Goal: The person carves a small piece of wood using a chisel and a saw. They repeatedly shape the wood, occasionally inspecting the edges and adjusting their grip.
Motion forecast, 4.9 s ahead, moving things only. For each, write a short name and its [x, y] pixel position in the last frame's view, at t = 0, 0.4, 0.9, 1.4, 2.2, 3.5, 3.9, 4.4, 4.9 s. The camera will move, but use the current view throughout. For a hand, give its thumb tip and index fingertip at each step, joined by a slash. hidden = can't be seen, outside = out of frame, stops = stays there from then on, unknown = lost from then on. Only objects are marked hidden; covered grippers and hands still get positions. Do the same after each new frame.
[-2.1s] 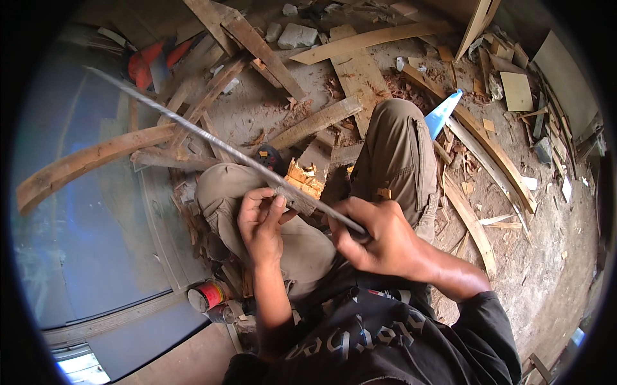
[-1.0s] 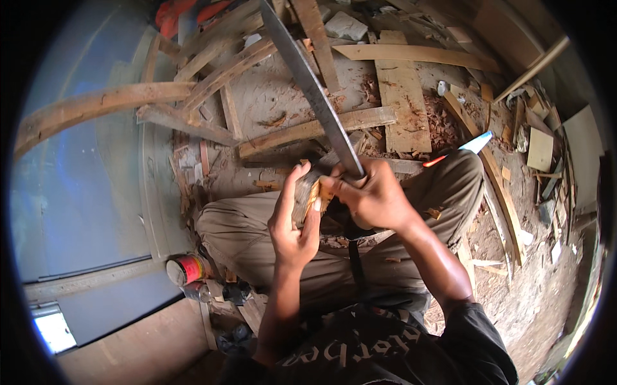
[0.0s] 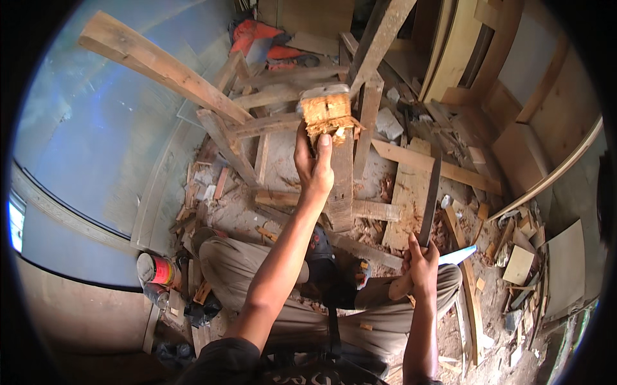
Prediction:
wooden beam with notched end: [334, 149] [351, 129] [337, 160] [345, 220] [331, 218] [338, 217] [338, 219] [339, 218] [359, 208]
machete with wooden handle: [429, 207] [454, 205] [461, 201] [409, 234] [416, 219] stops
hand saw with orange handle: [451, 258] [451, 258] [451, 258] [451, 258] [437, 264] [397, 221] [396, 216] [394, 214] [427, 222]
left hand: [326, 135]/[315, 115] [381, 148]/[354, 103] [354, 170]/[349, 139] [359, 225]/[358, 212] [358, 223]/[355, 202] [378, 222]/[375, 204] [379, 224]/[374, 206] [378, 222]/[374, 204] [379, 211]/[374, 203]
right hand: [412, 234]/[411, 243] [428, 242]/[447, 233] [444, 229]/[453, 226] [400, 261]/[416, 257] [398, 286]/[409, 283] [400, 252]/[402, 261] [400, 249]/[399, 255] [392, 248]/[393, 252] [424, 246]/[423, 253]

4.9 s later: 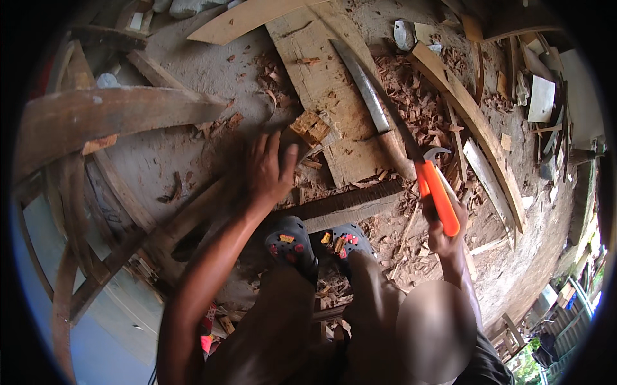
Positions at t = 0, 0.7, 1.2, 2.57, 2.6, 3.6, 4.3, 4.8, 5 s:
wooden beam with notched end: [260, 173] [246, 196] [245, 198] stops
hand saw with orange handle: [410, 142] [336, 174] [340, 168] [342, 159] [331, 148] [303, 125] [318, 148] [351, 168] [354, 176]
left hand: [296, 148]/[279, 135] [270, 137]/[267, 135] [272, 136]/[268, 130] [277, 134]/[272, 138] [279, 133]/[274, 137] [275, 130]/[271, 133] [276, 133]/[273, 132] [269, 132]/[266, 134] [270, 132]/[268, 135]
right hand: [426, 222]/[424, 201] [367, 222]/[368, 219] [378, 225]/[375, 220] [382, 210]/[371, 197] [375, 203]/[365, 193] [342, 178]/[344, 182] [361, 205]/[364, 207] [393, 240]/[397, 239] [401, 243]/[407, 247]

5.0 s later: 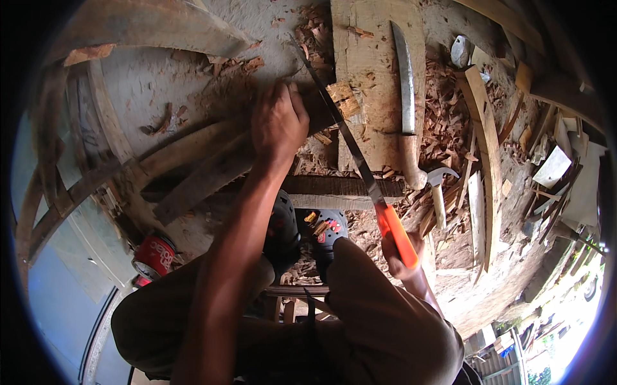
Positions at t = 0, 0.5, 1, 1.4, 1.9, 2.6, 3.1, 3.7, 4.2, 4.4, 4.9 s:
hand saw with orange handle: [361, 164] [360, 161] [370, 196] [355, 168] [366, 181] [396, 125] [349, 152] [368, 179] [367, 184] [328, 93] [325, 83]
right hand: [385, 248]/[390, 254] [377, 235]/[380, 240] [393, 265]/[391, 263] [380, 241]/[377, 235] [386, 253]/[388, 255] [392, 201]/[403, 192] [367, 218]/[368, 209] [377, 250]/[382, 238] [380, 264]/[382, 251] [338, 162]/[343, 153] [339, 168]/[345, 156]

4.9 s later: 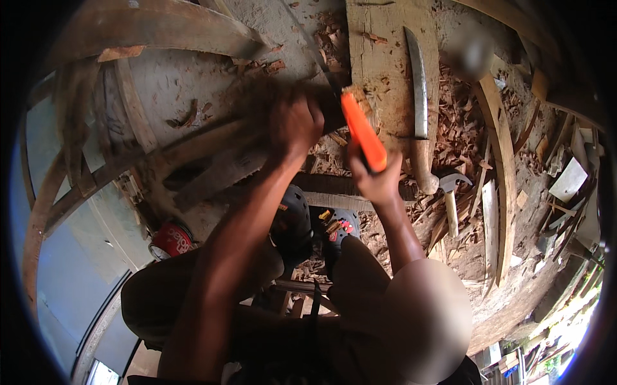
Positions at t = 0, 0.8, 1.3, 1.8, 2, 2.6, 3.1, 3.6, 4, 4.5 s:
wooden beam with notched end: [258, 154] [265, 142] [288, 121] [283, 121] [275, 130] [279, 129] [267, 138] [262, 148] [263, 153] [273, 151]
hand saw with orange handle: [335, 87] [348, 145] [309, 102] [299, 82] [339, 177] [344, 162] [352, 140] [337, 98] [357, 135] [387, 147]
left hand: [307, 96]/[302, 96] [300, 92]/[298, 97] [300, 93]/[297, 95] [304, 91]/[299, 100] [291, 91]/[287, 104] [300, 90]/[292, 99] [301, 92]/[298, 96] [304, 91]/[299, 96] [301, 92]/[296, 98] [307, 81]/[302, 91]
right hand: [350, 168]/[356, 157] [361, 208]/[370, 191] [341, 184]/[347, 164] [324, 161]/[331, 141] [372, 252]/[376, 231] [368, 234]/[372, 215] [362, 207]/[368, 193] [352, 177]/[358, 166] [377, 205]/[378, 200] [393, 227]/[395, 220]

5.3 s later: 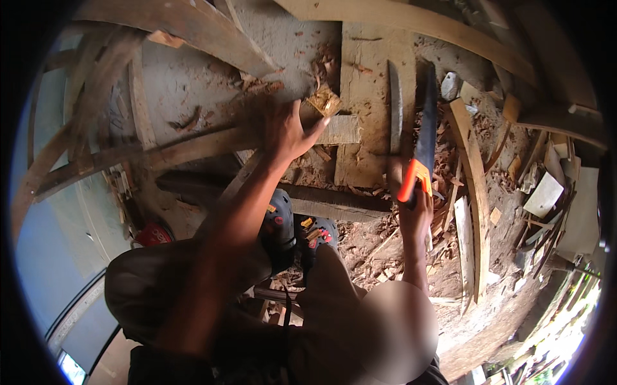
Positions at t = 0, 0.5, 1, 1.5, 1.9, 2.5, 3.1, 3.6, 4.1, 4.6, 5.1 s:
wooden beam with notched end: [275, 149] [262, 123] [165, 181] [83, 283] [83, 266] [106, 247] [103, 290] [110, 303] [112, 298] [128, 351] [134, 347]
machete with wooden handle: [395, 130] [395, 130] hidden hidden hidden hidden [84, 291] [75, 274] [73, 270] [89, 265] [105, 268]
hand saw with orange handle: [424, 142] outside outside outside stops
left hand: [325, 122]/[297, 96] [290, 109]/[260, 81] [182, 162]/[127, 123] unknown
right hand: [400, 196]/[414, 187] [390, 160]/[399, 150] [382, 150]/[391, 143] [390, 154]/[402, 159] [392, 163]/[403, 167] outside/[484, 377] [160, 380]/[157, 371] [157, 375]/[153, 363] [153, 373]/[155, 357] [171, 365]/[185, 360] [175, 360]/[181, 355]

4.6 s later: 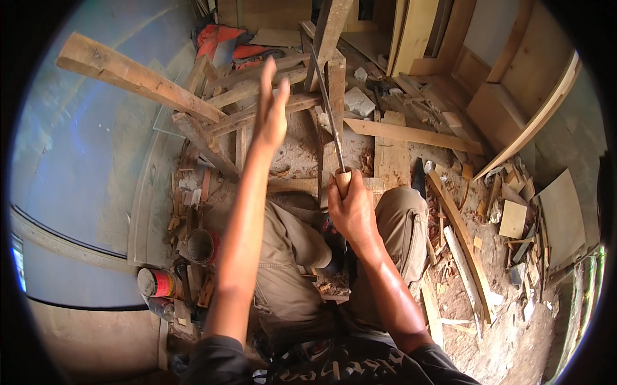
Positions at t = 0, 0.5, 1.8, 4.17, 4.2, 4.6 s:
wooden beam with notched end: [330, 154] [332, 156] [320, 161] [311, 176] [314, 175] [304, 178]
machete with wooden handle: [334, 130] [340, 133] [327, 140] [367, 127] [371, 126] [396, 135]
left hand: [294, 93]/[278, 64] outside [331, 172]/[315, 141] [325, 190]/[310, 162] [325, 189]/[311, 162] [316, 191]/[302, 166]
right hand: [333, 182]/[343, 182] [331, 187]/[339, 182] [329, 198]/[338, 189] [326, 166]/[339, 164] [329, 165]/[342, 162] [360, 161]/[366, 166]

